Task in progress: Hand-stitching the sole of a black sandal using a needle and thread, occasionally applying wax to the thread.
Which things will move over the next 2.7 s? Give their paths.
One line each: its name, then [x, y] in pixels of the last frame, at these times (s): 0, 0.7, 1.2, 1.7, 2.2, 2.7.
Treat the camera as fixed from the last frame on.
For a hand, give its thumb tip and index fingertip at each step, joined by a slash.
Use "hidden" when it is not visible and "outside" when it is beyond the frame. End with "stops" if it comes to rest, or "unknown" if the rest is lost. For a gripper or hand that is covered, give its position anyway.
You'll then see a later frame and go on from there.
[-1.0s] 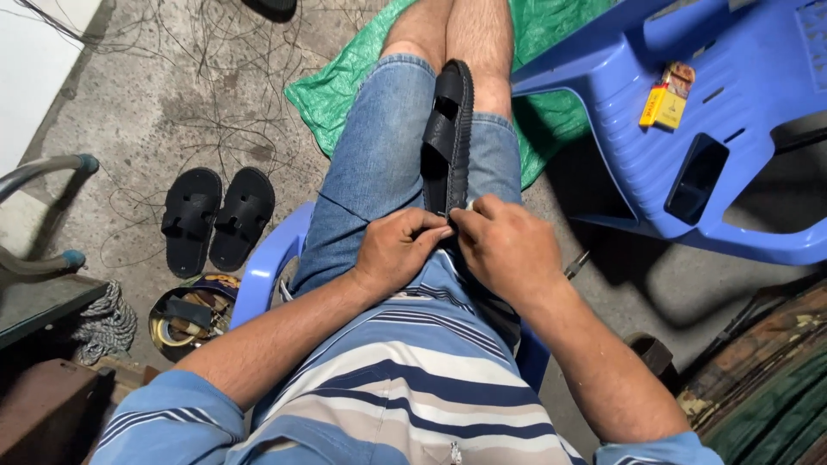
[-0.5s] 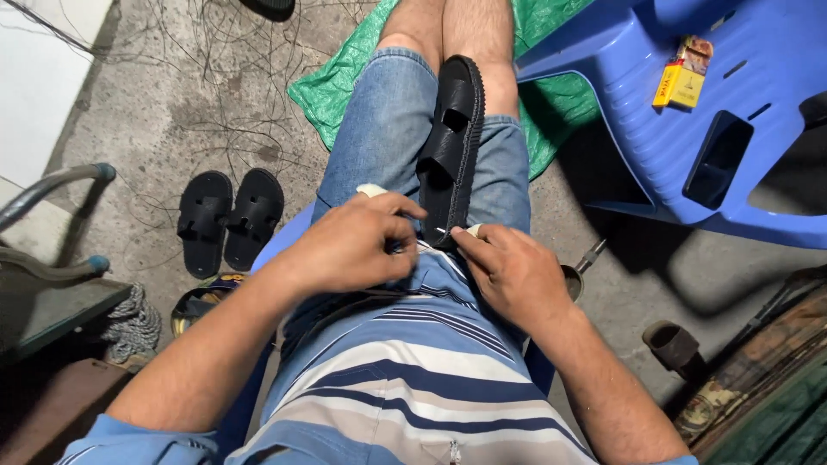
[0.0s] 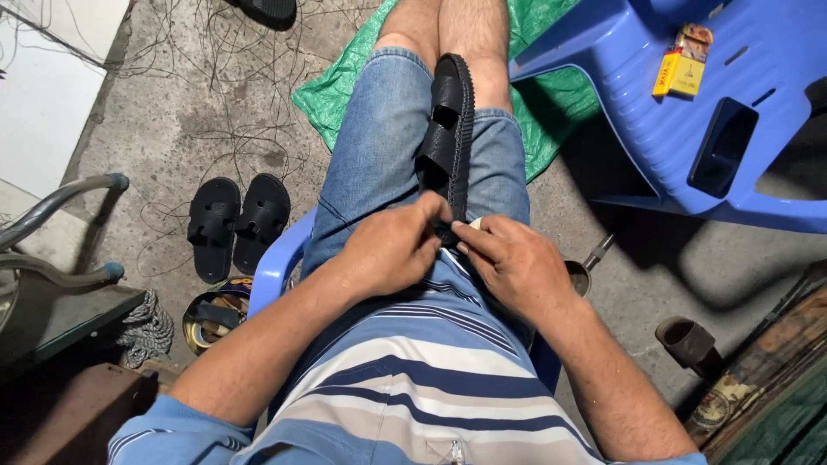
stitching awl with brass handle: [480, 227] [502, 231] [503, 232] [647, 229] [492, 232] [499, 233]
left hand: [437, 243]/[444, 213] [430, 240]/[441, 195] [418, 251]/[431, 198] [413, 213]/[420, 208] [415, 247]/[411, 248] [445, 255]/[441, 215]
right hand: [462, 247]/[454, 229] [469, 229]/[466, 220] [475, 230]/[467, 239] [677, 176]/[680, 209] [470, 228]/[469, 217] [470, 234]/[465, 229]

